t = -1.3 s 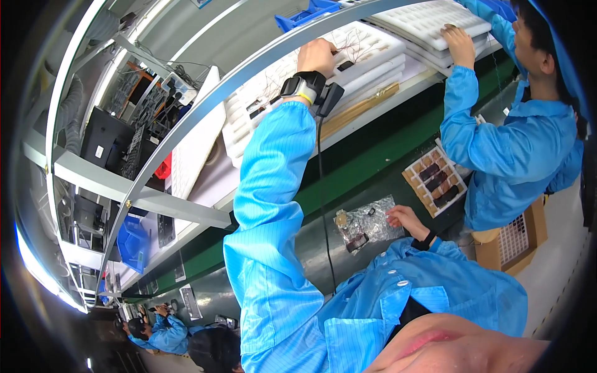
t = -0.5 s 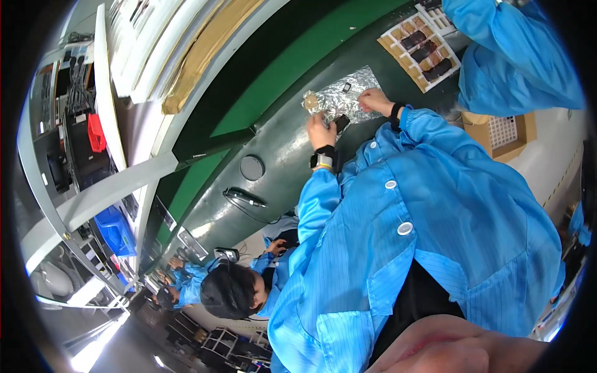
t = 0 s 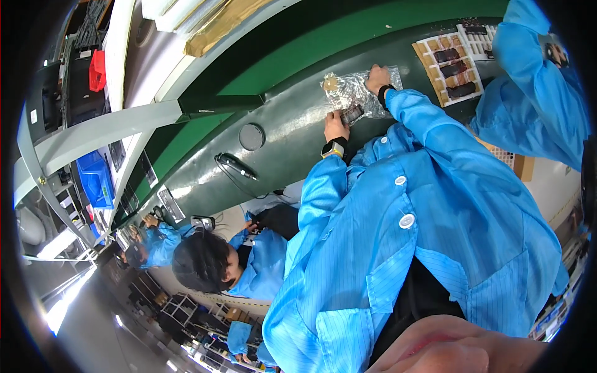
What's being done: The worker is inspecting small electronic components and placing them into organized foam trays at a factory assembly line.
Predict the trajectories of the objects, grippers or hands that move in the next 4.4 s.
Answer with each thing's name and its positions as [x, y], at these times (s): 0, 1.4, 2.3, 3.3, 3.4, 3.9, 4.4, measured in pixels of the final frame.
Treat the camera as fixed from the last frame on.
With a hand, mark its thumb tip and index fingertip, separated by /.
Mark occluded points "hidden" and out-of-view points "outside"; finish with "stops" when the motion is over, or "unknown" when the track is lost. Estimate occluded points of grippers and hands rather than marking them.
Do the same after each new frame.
stack of small black speaker modules: [352, 115] [365, 104] [362, 110] [354, 115] [355, 115] [363, 111] [363, 112]
left hand: [345, 124]/[339, 111] [370, 107]/[365, 96] [369, 113]/[375, 104] [352, 107]/[362, 113] [356, 109]/[363, 114] [362, 112]/[366, 111] [358, 115]/[364, 114]
right hand: [365, 78]/[373, 72] [370, 103]/[368, 84] [374, 103]/[367, 95] [360, 118]/[355, 110] [360, 116]/[357, 109] [363, 104]/[361, 104] [366, 103]/[364, 103]

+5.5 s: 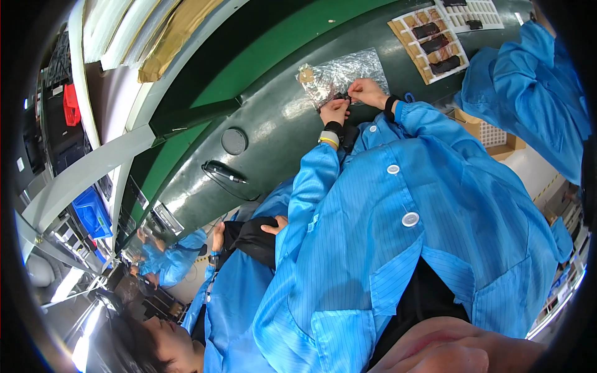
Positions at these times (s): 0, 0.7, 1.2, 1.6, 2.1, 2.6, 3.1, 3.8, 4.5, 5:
left hand: [347, 100]/[345, 100] [343, 105]/[340, 101] [347, 106]/[344, 97] [342, 102]/[343, 93] [343, 105]/[341, 96] [327, 109]/[328, 106] [341, 106]/[335, 92] [344, 104]/[337, 93] stops

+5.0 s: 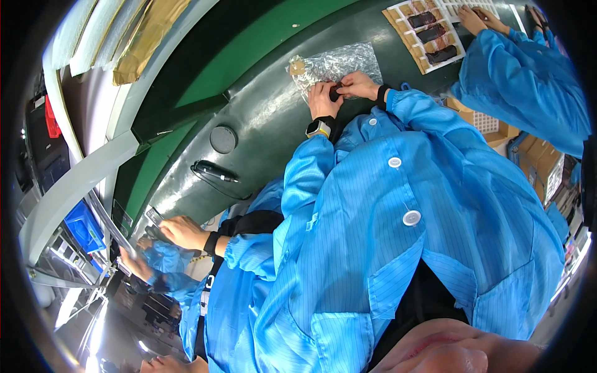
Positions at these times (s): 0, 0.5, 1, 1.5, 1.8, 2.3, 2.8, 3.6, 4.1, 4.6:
small black speaker module with wires: hidden [349, 69] [368, 59] [373, 62] [354, 55] [339, 85] [341, 86] [368, 43] outside hidden
left hand: [341, 96]/[335, 84] [340, 95]/[334, 84] [375, 79]/[356, 55] [372, 73]/[365, 60] [346, 74]/[334, 63] [337, 98]/[332, 85] [338, 98]/[332, 85] [367, 61]/[364, 47] outside unknown
right hand: [337, 92]/[341, 90] [351, 76]/[347, 71] [370, 59]/[357, 59] [391, 57]/[374, 61] [351, 61]/[346, 58] [336, 90]/[340, 85] [338, 89]/[339, 89] [372, 51]/[360, 36] [387, 32]/[374, 3] [383, 63]/[369, 49]

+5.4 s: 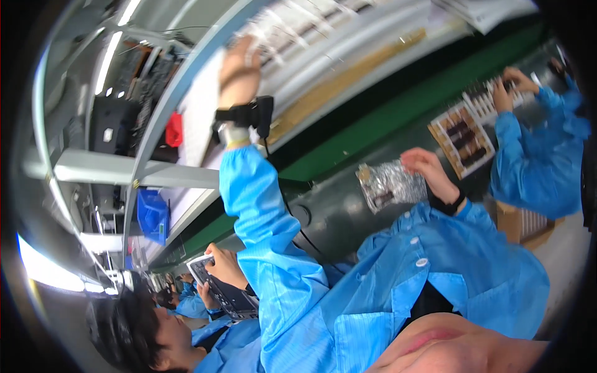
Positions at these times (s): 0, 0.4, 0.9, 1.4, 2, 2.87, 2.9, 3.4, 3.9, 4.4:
stack of small black speaker modules: [383, 199] [383, 199] [385, 197] [387, 197] [395, 188] hidden hidden hidden hidden hidden
small black speaker module with wires: hidden hidden hidden hidden [410, 162] [427, 162] [427, 160] [425, 161] [431, 154] [429, 151]
left hand: [255, 51]/[249, 38] [382, 160]/[377, 154] [383, 204]/[378, 192] [385, 203]/[382, 192] [391, 189]/[386, 180] [400, 169]/[401, 166] [402, 167]/[403, 162] [412, 165]/[418, 161] [429, 167]/[424, 147] [429, 165]/[428, 140]
right hand: [411, 163]/[404, 157] [401, 172]/[400, 174] [392, 198]/[395, 198] [393, 195]/[397, 195] [412, 166]/[408, 161] [425, 169]/[423, 161] [427, 169]/[425, 160] [427, 169]/[423, 160] [433, 160]/[429, 151] [432, 153]/[427, 147]

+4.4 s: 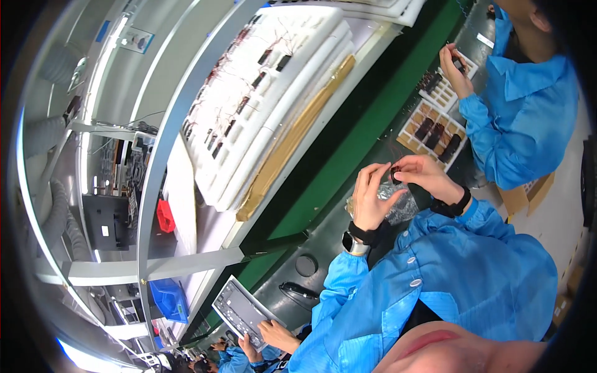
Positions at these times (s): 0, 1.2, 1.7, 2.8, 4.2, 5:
small black speaker module with wires: [396, 174] [249, 48] hidden hidden hidden hidden
small black speaker module with wires: hidden hidden hidden hidden [387, 183] [363, 174]
left hand: [400, 188]/[390, 166] [261, 46]/[249, 45] [249, 55]/[255, 51] [385, 229]/[377, 219] [381, 200]/[372, 188] [365, 177]/[362, 167]
right hand: [398, 175]/[393, 170] [410, 180]/[400, 179] [408, 182]/[399, 184] [389, 217]/[389, 215] [388, 188]/[383, 181] [397, 153]/[393, 149]

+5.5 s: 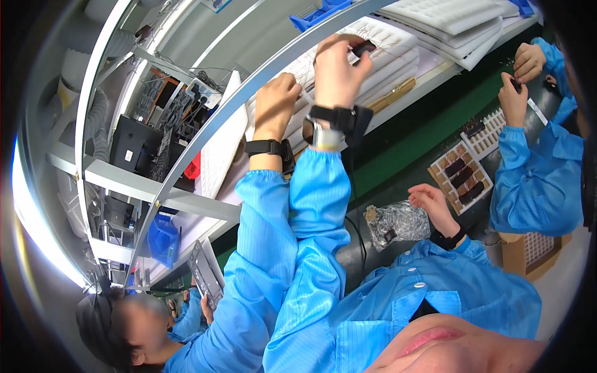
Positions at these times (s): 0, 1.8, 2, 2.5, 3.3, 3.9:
left hand: [366, 53]/[360, 39] [318, 78]/[317, 74] [433, 99]/[426, 90] [393, 223]/[393, 222] [345, 239]/[341, 237] [353, 235]/[349, 233]
right hand: [417, 192]/[412, 190] [417, 202]/[412, 203] [514, 117]/[511, 119] [403, 210]/[406, 213] [406, 217]/[409, 221] [409, 224]/[412, 229]

